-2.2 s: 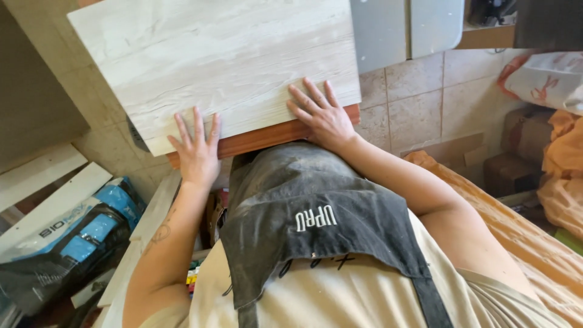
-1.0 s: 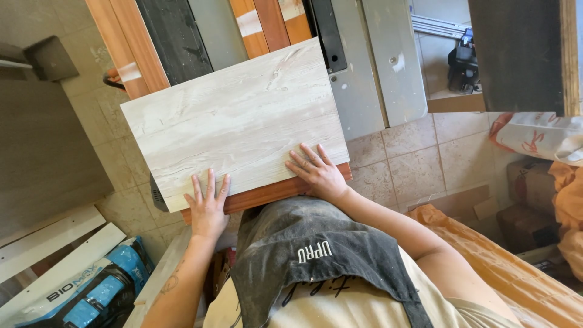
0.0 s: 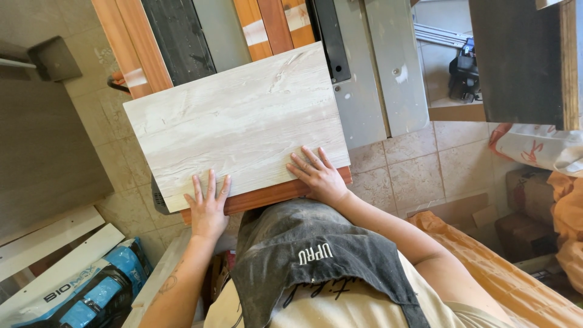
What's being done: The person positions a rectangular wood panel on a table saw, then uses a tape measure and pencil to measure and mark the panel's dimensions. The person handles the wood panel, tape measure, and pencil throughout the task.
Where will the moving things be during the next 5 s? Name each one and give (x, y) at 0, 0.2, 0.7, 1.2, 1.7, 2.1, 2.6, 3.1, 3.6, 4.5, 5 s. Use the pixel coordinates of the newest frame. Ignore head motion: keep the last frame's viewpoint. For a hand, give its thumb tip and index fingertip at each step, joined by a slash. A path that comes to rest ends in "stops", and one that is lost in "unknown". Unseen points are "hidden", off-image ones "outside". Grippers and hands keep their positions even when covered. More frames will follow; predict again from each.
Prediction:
whitewashed rectangular wood panel: (239, 128) (238, 127) (237, 125) (237, 122) (235, 118) (233, 113) (232, 107) (229, 101) (229, 100) (226, 83) (223, 76)
orange-brown wooden crosscut sled: (264, 197) (264, 197) (264, 194) (264, 191) (263, 188) (261, 184) (260, 178) (258, 174) (258, 172) (254, 157) (252, 150)
left hand: (220, 215)/(230, 179) (220, 214)/(230, 178) (219, 212)/(229, 176) (220, 213)/(228, 174) (220, 210)/(226, 170) (219, 207)/(225, 166) (217, 201)/(222, 160) (217, 198)/(221, 156) (219, 197)/(220, 154) (214, 182)/(215, 138) (212, 176)/(212, 132)
right hand: (312, 196)/(288, 167) (311, 196)/(289, 166) (310, 192)/(288, 164) (310, 190)/(288, 161) (309, 187)/(286, 158) (307, 183)/(285, 154) (306, 179)/(283, 148) (305, 176)/(282, 144) (302, 178)/(282, 142) (296, 163)/(278, 126) (293, 158)/(275, 119)

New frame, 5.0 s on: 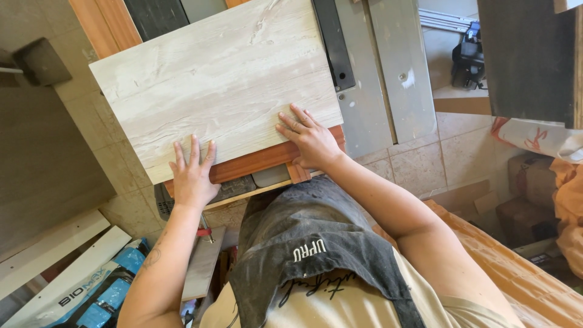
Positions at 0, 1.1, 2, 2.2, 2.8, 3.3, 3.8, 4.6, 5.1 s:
whitewashed rectangular wood panel: (221, 87) (215, 70) (210, 58) (209, 54) (206, 47) (204, 41) (201, 31) (193, 22) (192, 16)
orange-brown wooden crosscut sled: (255, 161) (250, 145) (245, 134) (245, 131) (241, 124) (239, 119) (235, 111) (230, 101) (228, 94)
left hand: (216, 189)/(213, 144) (210, 175)/(206, 128) (206, 165)/(201, 118) (204, 163)/(200, 115) (202, 157)/(197, 108) (200, 151)/(195, 102) (200, 139)/(191, 87) (195, 130)/(187, 75) (154, 82)/(104, 72)
right hand: (297, 167)/(278, 128) (294, 151)/(273, 110) (290, 140)/(268, 98) (289, 137)/(266, 96) (287, 129)/(264, 87) (286, 121)/(261, 79) (278, 112)/(259, 69) (281, 93)/(256, 56) (262, 103)/(254, 50)

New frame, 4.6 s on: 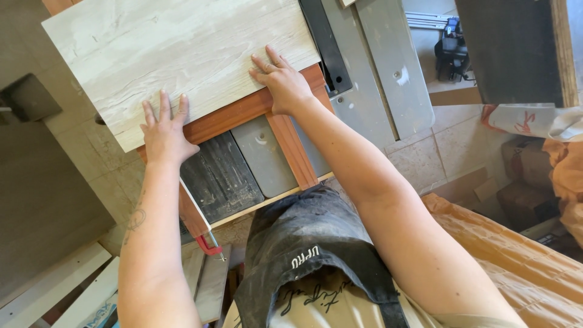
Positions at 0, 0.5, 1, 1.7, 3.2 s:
whitewashed rectangular wood panel: (187, 44) (181, 37) (171, 48) (147, 79) (169, 217)
orange-brown wooden crosscut sled: (230, 116) (229, 110) (228, 115) (240, 143) (302, 98)
left hand: (197, 148)/(185, 95) (152, 106)/(100, 100) (102, 119)/(112, 130) (88, 154)/(103, 162) (75, 274)/(68, 272)
right hand: (278, 104)/(250, 70) (261, 115)/(248, 65) (247, 133)/(240, 85) (250, 158)/(255, 126) (298, 207)/(293, 196)

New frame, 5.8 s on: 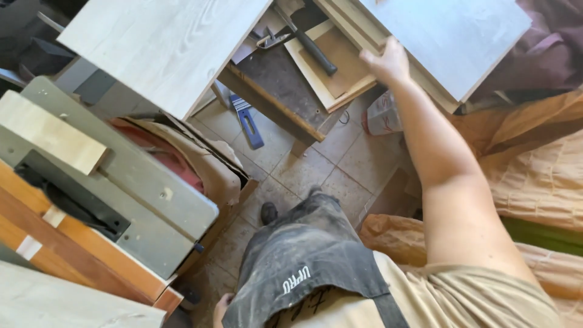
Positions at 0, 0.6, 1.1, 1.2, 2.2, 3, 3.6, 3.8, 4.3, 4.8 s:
whitewashed rectangular wood panel: (68, 305) (68, 305) (68, 305) (68, 305) outside outside outside outside outside outside
green tape measure with yellow blade: hidden hidden (261, 286) (261, 316) outside outside outside outside outside outside
right hand: (361, 57)/(378, 52) (372, 18)/(376, 8) (272, 297)/(245, 291) (266, 327)/(247, 320) outside outside outside outside outside outside

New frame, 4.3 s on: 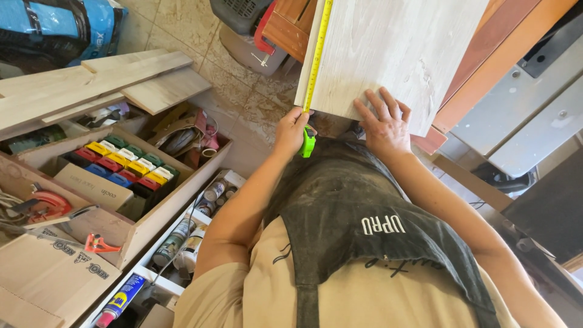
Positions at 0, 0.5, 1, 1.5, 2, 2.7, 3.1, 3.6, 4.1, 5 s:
whitewashed rectangular wood panel: (390, 46) (390, 40) outside (374, 58) (373, 67) (375, 57) (375, 57) outside outside outside
green tape measure with yellow blade: (308, 143) (309, 145) (349, 153) (370, 161) (375, 166) (378, 174) (385, 165) (395, 163) (395, 166) (391, 171)
left hand: (311, 113)/(318, 112) (310, 115)/(316, 117) (355, 124)/(357, 129) (378, 136)/(379, 143) (380, 137)/(384, 144) (385, 141)/(388, 148) (396, 142)/(392, 151) (333, 114)/(328, 111) (334, 121)/(357, 70) (330, 116)/(362, 67)
right hand: (359, 121)/(355, 102) (362, 122)/(357, 103) (400, 139)/(410, 126) (406, 131)/(407, 121) (403, 133)/(407, 120) (390, 151)/(389, 142) (402, 132)/(395, 137) (416, 137)/(408, 140) (417, 140)/(408, 144) (409, 146)/(402, 147)

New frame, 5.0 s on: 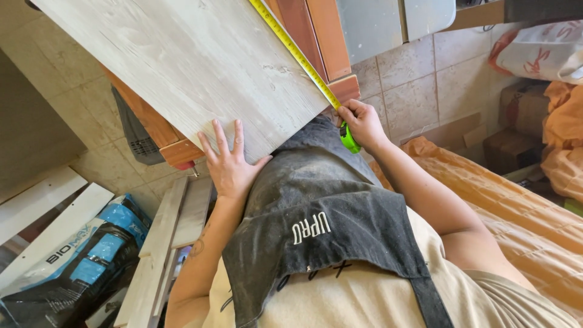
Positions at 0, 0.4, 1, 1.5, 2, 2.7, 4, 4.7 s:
whitewashed rectangular wood panel: (196, 59) (191, 50) (189, 48) (189, 50) (191, 36) (185, 31) (229, 83) (205, 97)
green tape measure with yellow blade: (349, 138) (344, 143) (343, 144) (344, 143) (342, 144) (340, 143) (275, 203) (262, 208)
left hand: (266, 160)/(239, 120) (266, 160)/(239, 120) (266, 161)/(238, 120) (266, 161)/(238, 119) (264, 159)/(237, 120) (263, 161)/(235, 120) (217, 155)/(206, 141) (207, 153)/(201, 145)
right hand: (340, 108)/(337, 115) (335, 114)/(329, 110) (334, 114)/(328, 109) (334, 114)/(328, 109) (332, 114)/(326, 107) (331, 114)/(324, 108) (264, 175)/(259, 173) (253, 182)/(247, 179)

